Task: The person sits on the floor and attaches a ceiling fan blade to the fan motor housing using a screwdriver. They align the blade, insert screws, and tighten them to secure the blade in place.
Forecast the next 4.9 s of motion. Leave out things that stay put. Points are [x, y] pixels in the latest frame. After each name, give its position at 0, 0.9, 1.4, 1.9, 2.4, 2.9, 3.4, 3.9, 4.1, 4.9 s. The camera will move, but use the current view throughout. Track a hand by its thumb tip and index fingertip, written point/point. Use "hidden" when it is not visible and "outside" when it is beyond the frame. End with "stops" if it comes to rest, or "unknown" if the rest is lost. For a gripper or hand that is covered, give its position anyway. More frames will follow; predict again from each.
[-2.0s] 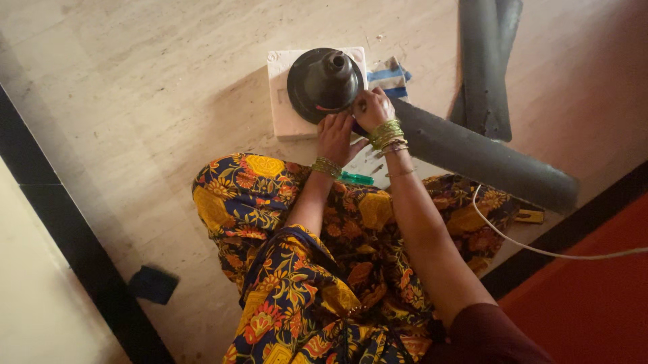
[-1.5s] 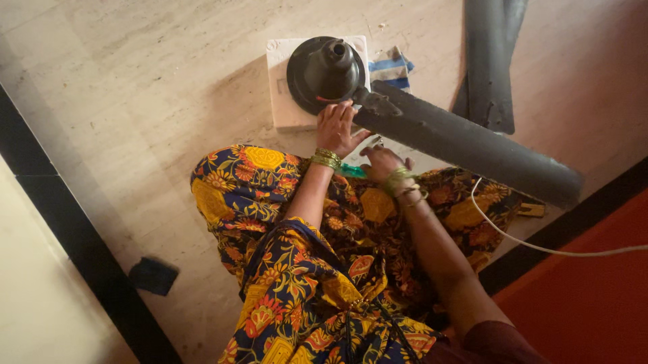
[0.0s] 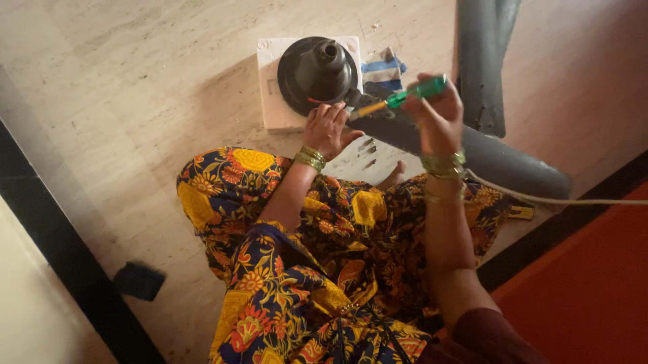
green-handled screwdriver: [395, 100] [387, 97] [379, 98] [376, 99] [374, 98] [373, 98] [372, 97] [372, 96] [371, 95] [365, 87]
left hand: [362, 133]/[347, 112] [361, 122]/[335, 95] [365, 120]/[324, 75] [365, 122]/[326, 73] [363, 120]/[344, 87] [362, 120]/[349, 94] stops
right hand: [414, 97]/[421, 79] [396, 105]/[409, 89] [389, 105]/[397, 88] [384, 104]/[395, 88] [383, 104]/[390, 86] [381, 104]/[387, 86] [381, 103]/[389, 86] [381, 101]/[390, 83] [380, 97]/[389, 81] [360, 90]/[375, 69]

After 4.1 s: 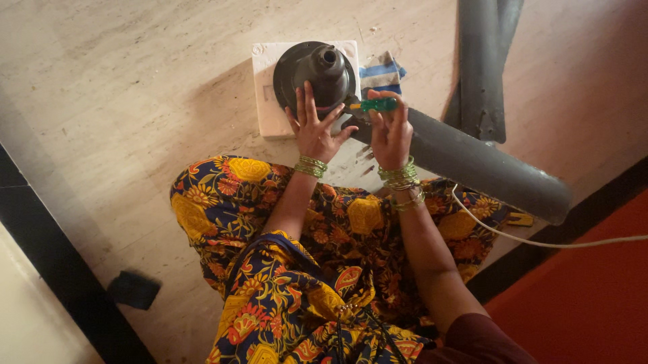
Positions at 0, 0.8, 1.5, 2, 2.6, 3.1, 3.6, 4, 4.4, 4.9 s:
green-handled screwdriver: [364, 105] [358, 98] [359, 92] [357, 92] [364, 94] stops
right hand: [373, 108]/[382, 91] [354, 101]/[368, 80] [353, 93]/[366, 68] [360, 96]/[357, 82] [360, 98]/[367, 79] [370, 101]/[368, 85] [361, 104]/[368, 84] [353, 101]/[362, 87] [364, 105]/[362, 89] [360, 101]/[372, 81]

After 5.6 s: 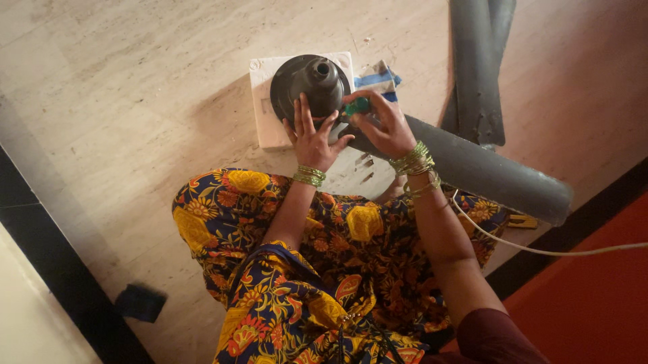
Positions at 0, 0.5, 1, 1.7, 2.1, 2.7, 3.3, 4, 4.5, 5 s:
right hand: [352, 116]/[349, 100] [346, 111]/[355, 93] [347, 113]/[349, 97] [347, 109]/[357, 92] [354, 109]/[357, 95] [358, 116]/[359, 97] [357, 121]/[354, 100] [347, 113]/[355, 96] [351, 109]/[352, 89] [354, 106]/[361, 91]

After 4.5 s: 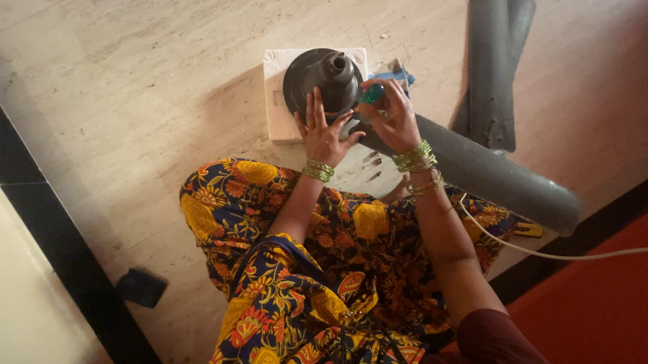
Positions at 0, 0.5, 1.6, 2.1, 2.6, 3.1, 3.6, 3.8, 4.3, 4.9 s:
right hand: [363, 105]/[365, 85] [367, 102]/[374, 87] [369, 104]/[369, 89] [365, 105]/[375, 80] [372, 93]/[383, 81] [374, 101]/[377, 86] [368, 99]/[378, 77] [367, 98]/[377, 85] stops

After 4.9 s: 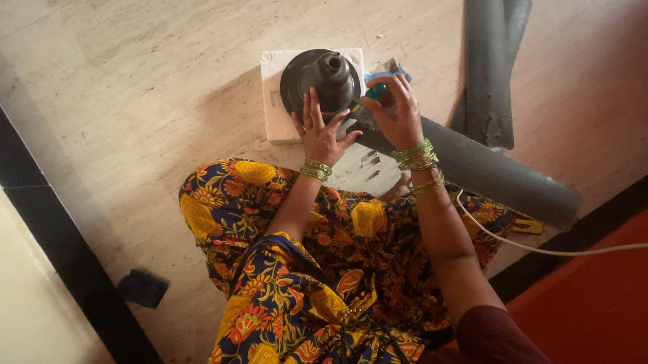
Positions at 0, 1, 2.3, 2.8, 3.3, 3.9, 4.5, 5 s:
green-handled screwdriver: [370, 96] [366, 97] [382, 91] [375, 95] stops
left hand: [361, 134]/[347, 110] [362, 134]/[343, 100] [364, 133]/[338, 94] [363, 135]/[339, 94] unknown
right hand: [364, 100]/[371, 85] [367, 102]/[373, 79] [389, 87]/[395, 75] [383, 96]/[385, 83] [387, 103]/[386, 89] [384, 108]/[382, 94] [384, 107]/[382, 94] [382, 101]/[386, 77]

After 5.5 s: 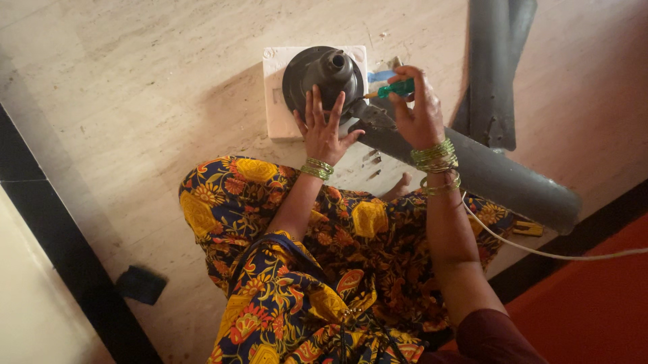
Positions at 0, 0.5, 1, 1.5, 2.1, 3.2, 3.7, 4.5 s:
right hand: [393, 92]/[398, 69] [395, 93]/[400, 69] [394, 93]/[400, 70] [386, 90]/[387, 63] [389, 92]/[385, 63] [381, 92]/[384, 72] [381, 88]/[390, 64] [380, 86]/[379, 61]

